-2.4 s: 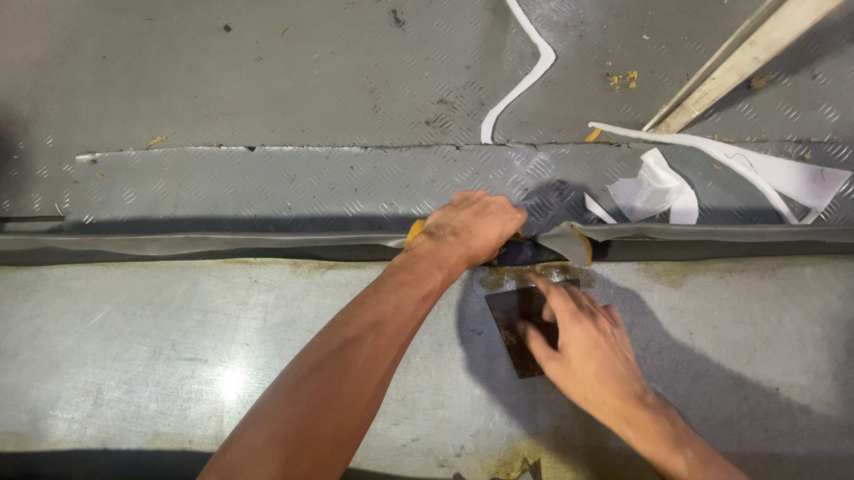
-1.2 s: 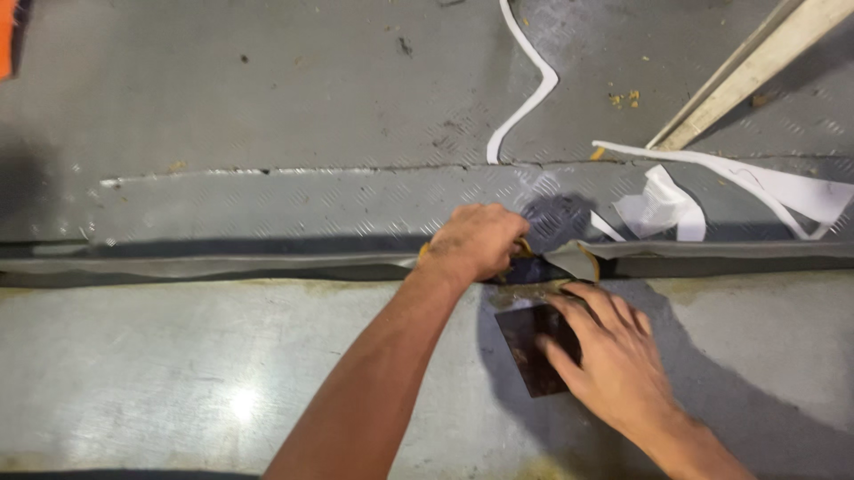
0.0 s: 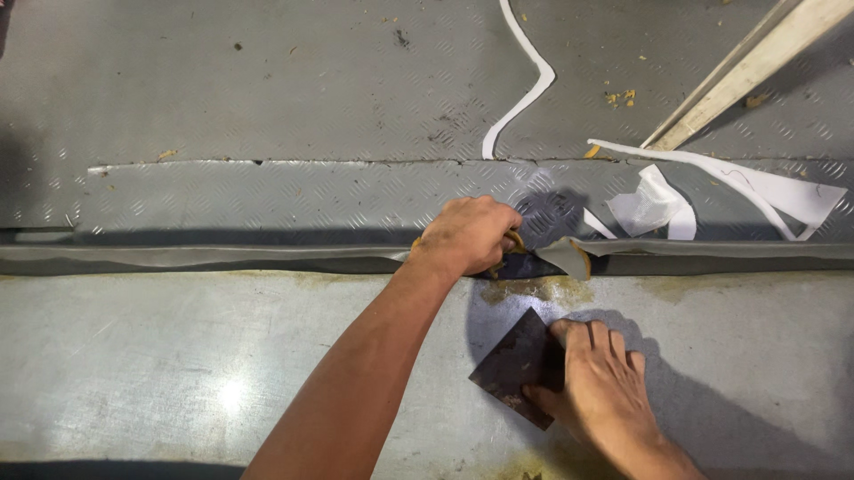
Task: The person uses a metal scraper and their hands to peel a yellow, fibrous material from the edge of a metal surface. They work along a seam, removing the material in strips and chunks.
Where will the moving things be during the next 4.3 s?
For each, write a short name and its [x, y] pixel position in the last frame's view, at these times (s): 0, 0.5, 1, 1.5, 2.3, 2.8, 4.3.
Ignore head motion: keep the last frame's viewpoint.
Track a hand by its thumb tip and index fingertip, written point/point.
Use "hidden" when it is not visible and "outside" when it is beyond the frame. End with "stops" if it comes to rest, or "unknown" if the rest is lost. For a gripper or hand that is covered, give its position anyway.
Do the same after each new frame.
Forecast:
dark metal scraper plate: [524, 367] [526, 360] [525, 316] [521, 306] [519, 305] [518, 305] [527, 379]
left hand: [508, 247]/[510, 241] [506, 246]/[512, 238] [507, 247]/[510, 238] [508, 244]/[512, 236] [507, 244]/[510, 236] [507, 242]/[507, 238] [511, 231]/[505, 223]
right hand: [534, 396]/[558, 322] [538, 361]/[551, 319] [534, 299]/[536, 284] [537, 281]/[530, 270] [533, 284]/[528, 272] [536, 285]/[529, 271] [532, 276]/[514, 261]

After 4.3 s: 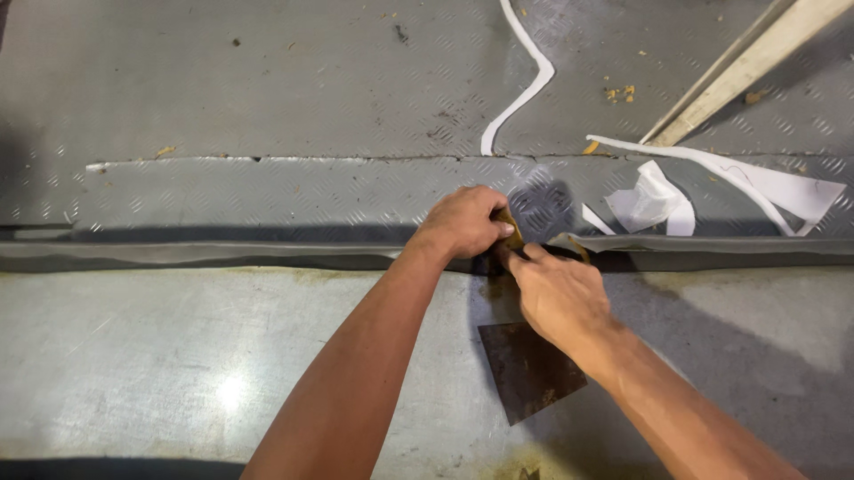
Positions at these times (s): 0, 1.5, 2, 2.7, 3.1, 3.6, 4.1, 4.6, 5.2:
short gray flap with yellow fibrous backing: [507, 229] [424, 254] stops
long gray flap with yellow fibrous backing: [571, 244] [571, 244] [571, 244] [571, 244] [546, 283] [547, 279] [540, 274] [547, 276] [554, 271]
left hand: [509, 231]/[503, 223] [509, 252]/[502, 232] [477, 257]/[474, 236] [582, 291]/[592, 266] [518, 284]/[527, 263] [539, 289]/[529, 268] [520, 272]/[513, 266] [543, 279]/[521, 246] [519, 275]/[539, 248]
right hand: [530, 276]/[512, 261] [607, 391]/[615, 360] [613, 373]/[618, 337] [593, 351]/[593, 312] [560, 282]/[549, 245] [562, 270]/[558, 241] [559, 269]/[560, 250] [562, 262]/[569, 245] [595, 259]/[580, 267]

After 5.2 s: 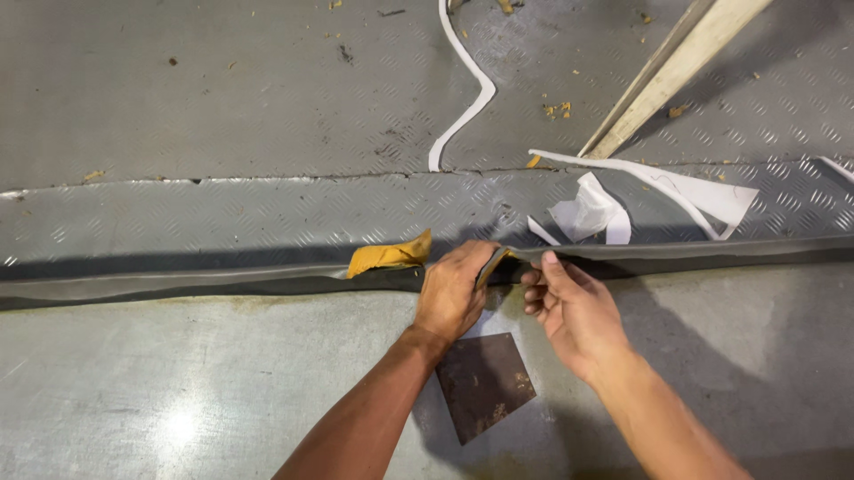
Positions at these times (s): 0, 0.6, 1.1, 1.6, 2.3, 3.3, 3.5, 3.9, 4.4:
long gray flap with yellow fibrous backing: [511, 257] [507, 255] [519, 249] [531, 257] [524, 247] [515, 239] stops
left hand: [481, 277]/[498, 249] [486, 266]/[493, 251] [517, 269]/[506, 237] [522, 255]/[510, 252] [525, 238]/[511, 244] [514, 234]/[505, 235] [510, 235]/[497, 233] [498, 231]/[497, 228] [514, 267]/[488, 242]
right hand: [550, 257]/[537, 266] [549, 259]/[547, 271] [550, 255]/[536, 264] [533, 276]/[553, 247] [537, 234]/[540, 230] stops

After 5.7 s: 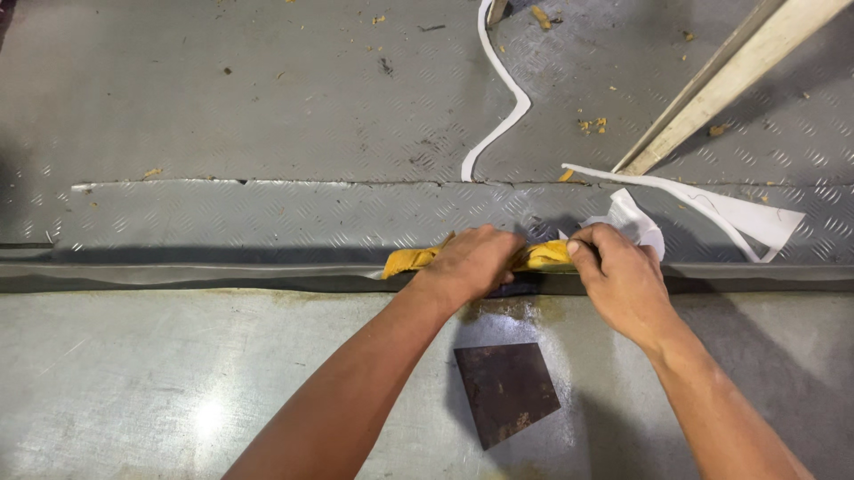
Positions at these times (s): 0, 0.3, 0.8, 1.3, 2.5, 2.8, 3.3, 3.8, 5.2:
long gray flap with yellow fibrous backing: [544, 255] [543, 256] [542, 256] [539, 258] [537, 253] [534, 254] [530, 259] [532, 262] [585, 281]
left hand: [510, 275]/[517, 253] [511, 257]/[522, 254] [502, 256]/[518, 249] [494, 264]/[512, 255] [491, 253]/[504, 249] [474, 264]/[476, 255] [477, 269]/[475, 259] [477, 271]/[478, 261] [538, 297]/[567, 271]
right hand: [574, 246]/[576, 244] [572, 246]/[572, 246] [569, 246]/[572, 244] [571, 249]/[573, 247] [568, 243]/[570, 241] [570, 246]/[570, 244] [570, 249]/[572, 247] [570, 250]/[573, 246] [614, 287]/[591, 293]

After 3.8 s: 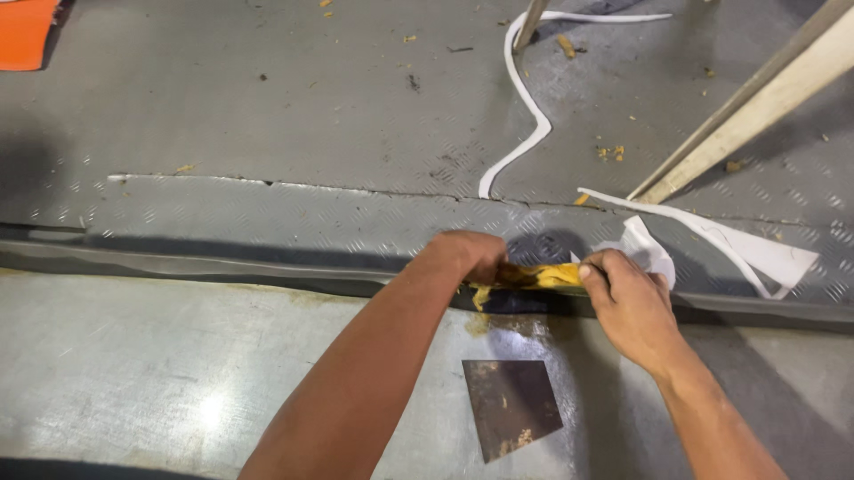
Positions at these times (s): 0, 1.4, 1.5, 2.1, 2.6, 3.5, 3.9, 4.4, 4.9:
long gray flap with yellow fibrous backing: [547, 276] [599, 298] [603, 297] [602, 300] [609, 306] [621, 302] [627, 289] [631, 282] [639, 287]
left hand: [491, 281]/[493, 272] [551, 310]/[582, 287] [568, 305]/[589, 288] [578, 325]/[579, 317] [573, 321]/[582, 318] [598, 296]/[611, 288] [615, 290]/[617, 278] [629, 282]/[615, 274] [625, 287]/[616, 277]
right hand: [586, 267]/[589, 263] [627, 307]/[603, 310] [621, 308]/[606, 310] [610, 310]/[600, 305] [621, 323]/[607, 325] [641, 309]/[634, 325] [641, 294]/[649, 280] [647, 279]/[646, 272] [621, 330]/[626, 317]

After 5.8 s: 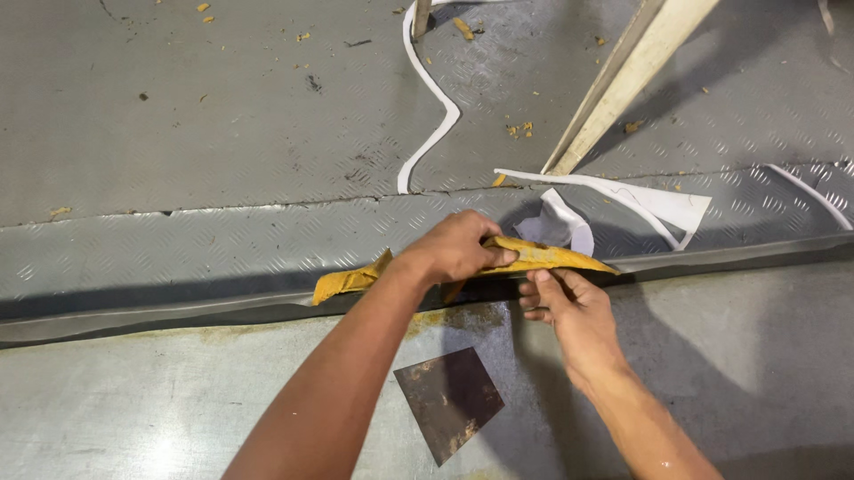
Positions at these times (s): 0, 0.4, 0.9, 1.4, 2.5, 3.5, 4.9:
long gray flap with yellow fibrous backing: [535, 257] [534, 256] [540, 256] [518, 255] [521, 255] [504, 246] [496, 252]
left hand: [513, 261]/[502, 255] [512, 250]/[497, 219] [527, 260]/[519, 257] [517, 264]/[514, 267] [528, 285]/[508, 268] [526, 292]/[538, 270] [504, 309]/[508, 305]
right hand: [542, 277]/[530, 277] [540, 281]/[547, 272] [556, 263]/[562, 246] [549, 258]/[554, 246] [549, 251]/[549, 249] stops

